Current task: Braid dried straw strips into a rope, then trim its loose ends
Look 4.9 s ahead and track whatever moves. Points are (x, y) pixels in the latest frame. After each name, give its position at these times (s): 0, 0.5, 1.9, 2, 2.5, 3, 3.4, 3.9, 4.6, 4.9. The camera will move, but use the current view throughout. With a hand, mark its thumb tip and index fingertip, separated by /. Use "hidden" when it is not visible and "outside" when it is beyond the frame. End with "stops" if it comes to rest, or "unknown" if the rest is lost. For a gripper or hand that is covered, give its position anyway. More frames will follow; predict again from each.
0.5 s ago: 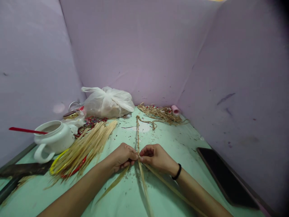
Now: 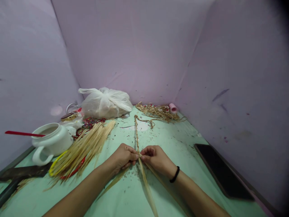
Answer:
dried straw strip: (166, 188) (174, 188) (155, 195) hidden hidden hidden hidden hidden hidden hidden
left hand: (140, 156)/(137, 161) (140, 157)/(137, 162) (138, 157)/(136, 161) (138, 159)/(135, 162) (136, 162)/(135, 164) (135, 162)/(132, 165) (142, 176)/(143, 173) (138, 160)/(139, 160) (133, 168)/(132, 166) (129, 173)/(130, 171)

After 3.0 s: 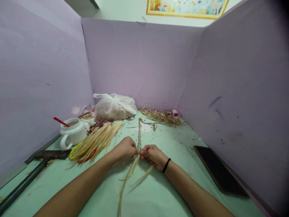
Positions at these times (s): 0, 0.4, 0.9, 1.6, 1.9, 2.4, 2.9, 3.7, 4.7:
left hand: (138, 154)/(136, 157) (144, 165)/(145, 164) (141, 152)/(142, 153) (137, 159)/(135, 157) (133, 163)/(134, 163) (134, 162)/(134, 166) (143, 154)/(142, 157) stops
right hand: (141, 154)/(143, 154) (144, 157)/(143, 154) (140, 153)/(143, 154) (142, 153)/(144, 154) (142, 153)/(143, 154) (141, 154)/(142, 153) (140, 155)/(142, 154) (147, 157)/(147, 161) (140, 154)/(142, 154)

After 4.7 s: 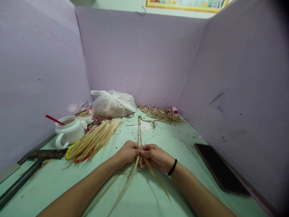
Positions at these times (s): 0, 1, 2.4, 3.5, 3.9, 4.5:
left hand: (143, 154)/(140, 156) (139, 155)/(138, 159) (142, 154)/(143, 155) (140, 155)/(137, 154) (140, 155)/(138, 156) (138, 158)/(137, 164)
right hand: (139, 153)/(141, 153) (142, 153)/(143, 155) (142, 154)/(142, 154) (141, 157)/(143, 162) (139, 156)/(141, 157) (141, 155)/(143, 155)

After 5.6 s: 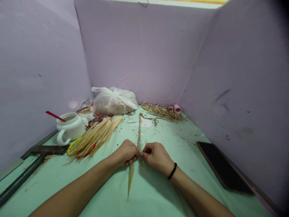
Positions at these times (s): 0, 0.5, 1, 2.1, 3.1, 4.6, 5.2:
left hand: (138, 155)/(136, 157) (140, 154)/(137, 156) (139, 154)/(139, 156) (138, 159)/(136, 163) (138, 156)/(136, 157) (138, 157)/(136, 160) (139, 154)/(138, 156)

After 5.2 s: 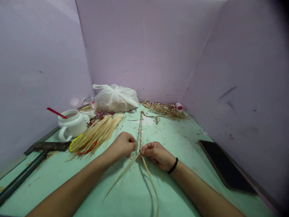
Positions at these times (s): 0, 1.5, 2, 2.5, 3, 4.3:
braided straw rope: (141, 136) (141, 137) (141, 136) (141, 137) (142, 137) (138, 130)
left hand: (139, 151)/(139, 154) (109, 125)/(108, 125) (141, 152)/(141, 154) (138, 155)/(139, 157) (141, 154)/(141, 155) (142, 157)/(143, 153)
right hand: (141, 154)/(142, 153) (143, 156)/(143, 157) (142, 156)/(142, 156) (143, 157)/(142, 156) (147, 154)/(149, 157) (116, 122)/(118, 123)

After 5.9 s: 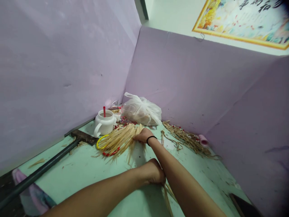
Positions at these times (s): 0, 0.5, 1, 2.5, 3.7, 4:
braided straw rope: (163, 151) (164, 159) (169, 161) stops
dried straw strip: (132, 148) (166, 132) (188, 203) (184, 204) (181, 207) (173, 208)
left hand: (164, 187)/(165, 181) (163, 184)/(164, 179) (167, 183)/(164, 181) (168, 181)/(162, 179) (166, 182)/(164, 183) (165, 180)/(164, 180)
right hand: (134, 137)/(139, 137) (157, 126)/(159, 128) (180, 172)/(175, 172) (177, 190)/(171, 184) (170, 186)/(172, 189) (170, 184)/(170, 185)

